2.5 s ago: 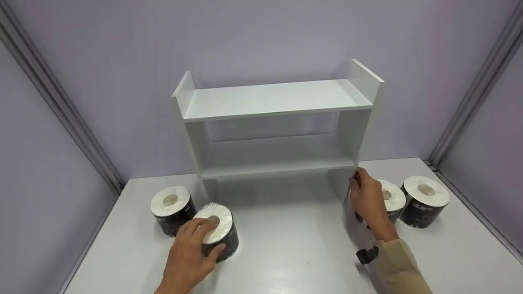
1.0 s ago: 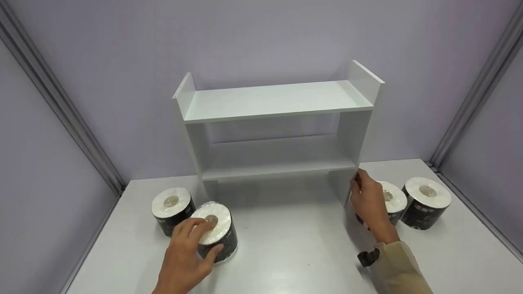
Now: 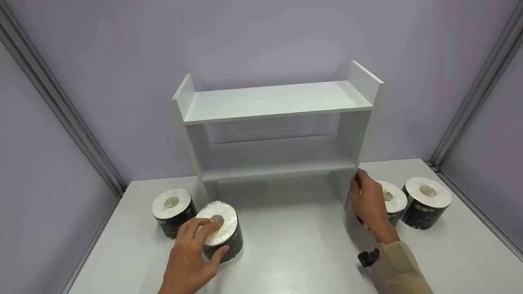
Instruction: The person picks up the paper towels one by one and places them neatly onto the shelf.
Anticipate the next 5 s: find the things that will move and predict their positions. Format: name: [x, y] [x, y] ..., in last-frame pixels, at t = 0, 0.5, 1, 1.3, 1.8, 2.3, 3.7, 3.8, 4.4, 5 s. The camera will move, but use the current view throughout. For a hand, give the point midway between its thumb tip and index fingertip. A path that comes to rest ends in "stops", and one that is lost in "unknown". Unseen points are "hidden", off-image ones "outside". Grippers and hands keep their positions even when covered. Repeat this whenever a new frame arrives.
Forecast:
paper roll in black wrapper: [219, 232] [223, 233] [225, 233] [224, 234] [224, 231] [221, 224] [219, 210] [218, 209] [219, 203] [219, 198]
left hand: [226, 234] [229, 236] [231, 236] [231, 236] [230, 234] [227, 227] [224, 213] [223, 211] [225, 205] [225, 201]

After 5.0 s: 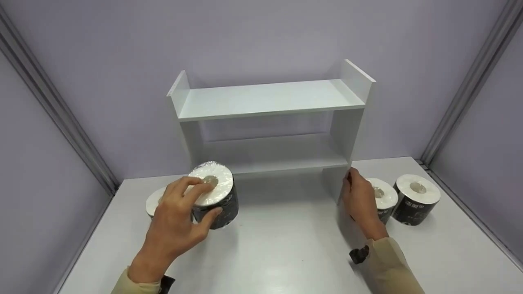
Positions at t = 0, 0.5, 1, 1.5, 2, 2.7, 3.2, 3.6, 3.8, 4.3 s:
paper roll in black wrapper: [213, 194] [213, 191] [213, 187] [215, 185] [216, 183] [216, 175] [215, 172] [214, 171] stops
left hand: [219, 197] [219, 193] [220, 190] [222, 186] [222, 183] [221, 175] [220, 172] [220, 170] stops

